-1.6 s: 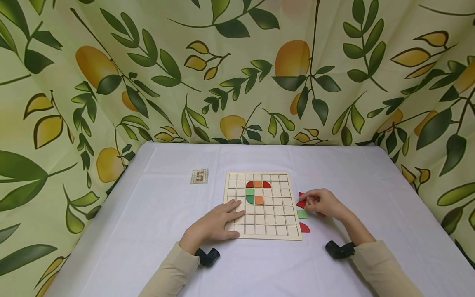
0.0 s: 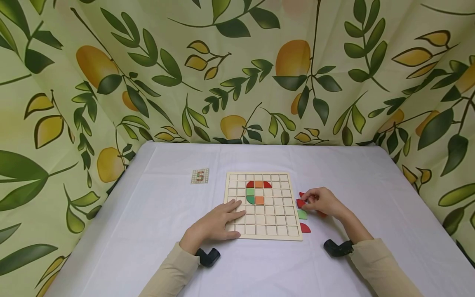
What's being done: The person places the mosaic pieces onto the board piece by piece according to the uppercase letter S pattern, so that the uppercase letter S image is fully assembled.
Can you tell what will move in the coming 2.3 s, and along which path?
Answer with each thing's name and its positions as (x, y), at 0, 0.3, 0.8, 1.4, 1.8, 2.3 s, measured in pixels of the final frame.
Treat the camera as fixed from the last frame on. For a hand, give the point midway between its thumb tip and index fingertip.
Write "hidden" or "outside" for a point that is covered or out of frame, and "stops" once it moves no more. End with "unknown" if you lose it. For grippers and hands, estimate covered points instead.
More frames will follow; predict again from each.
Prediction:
red quarter-circle mosaic piece: (301, 203) (298, 203) (292, 205) (287, 204) (283, 202) (277, 203)
right hand: (305, 207) (303, 207) (297, 209) (291, 208) (287, 207) (281, 207)

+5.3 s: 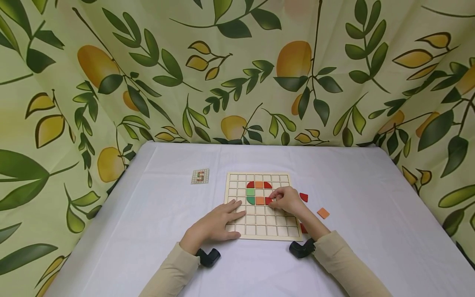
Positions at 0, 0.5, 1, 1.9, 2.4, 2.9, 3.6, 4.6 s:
right hand: (272, 204) (277, 203) (283, 206) (296, 214) (302, 216) (305, 218) (307, 219) (308, 221)

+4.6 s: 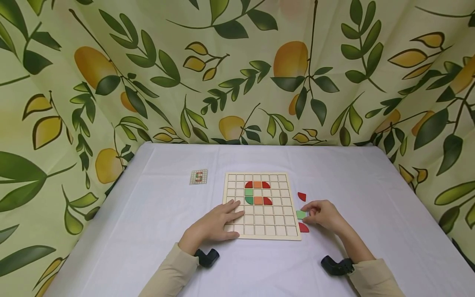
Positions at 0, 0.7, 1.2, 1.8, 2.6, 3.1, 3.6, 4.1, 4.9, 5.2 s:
light green square mosaic piece: (301, 214) (301, 210) (295, 209) (286, 208) (278, 207) (273, 209) (271, 210) stops
right hand: (306, 220) (306, 215) (301, 213) (291, 212) (283, 211) (278, 213) (275, 214) stops

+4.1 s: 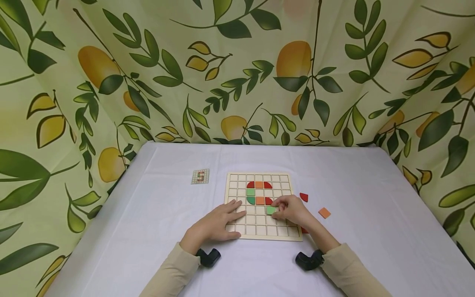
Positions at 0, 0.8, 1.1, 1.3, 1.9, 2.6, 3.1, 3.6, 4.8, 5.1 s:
right hand: (275, 214) (274, 213) (274, 213) (274, 213) (278, 214) (288, 215) (296, 222) (302, 227) (311, 228) (311, 230)

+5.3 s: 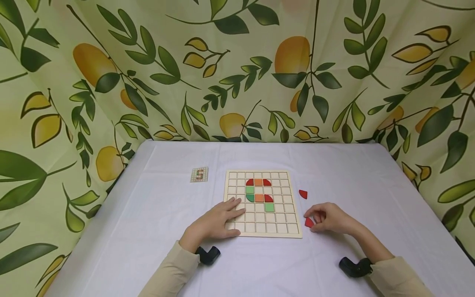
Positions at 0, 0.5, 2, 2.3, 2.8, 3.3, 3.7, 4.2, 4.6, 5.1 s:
red quarter-circle mosaic piece: (309, 223) (309, 222) (301, 218) (298, 217) (291, 217) (287, 216) (283, 217) (278, 217) (275, 216) (273, 216)
right hand: (311, 227) (313, 226) (303, 222) (300, 221) (293, 221) (289, 220) (285, 221) (280, 220) (276, 221) (274, 221)

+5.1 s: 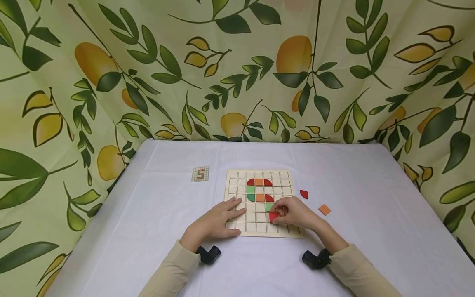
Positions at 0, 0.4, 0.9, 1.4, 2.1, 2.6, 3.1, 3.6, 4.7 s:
right hand: (275, 221) (274, 221) (273, 221) (272, 220) (275, 222) (284, 223) (295, 223) (303, 220) (324, 212)

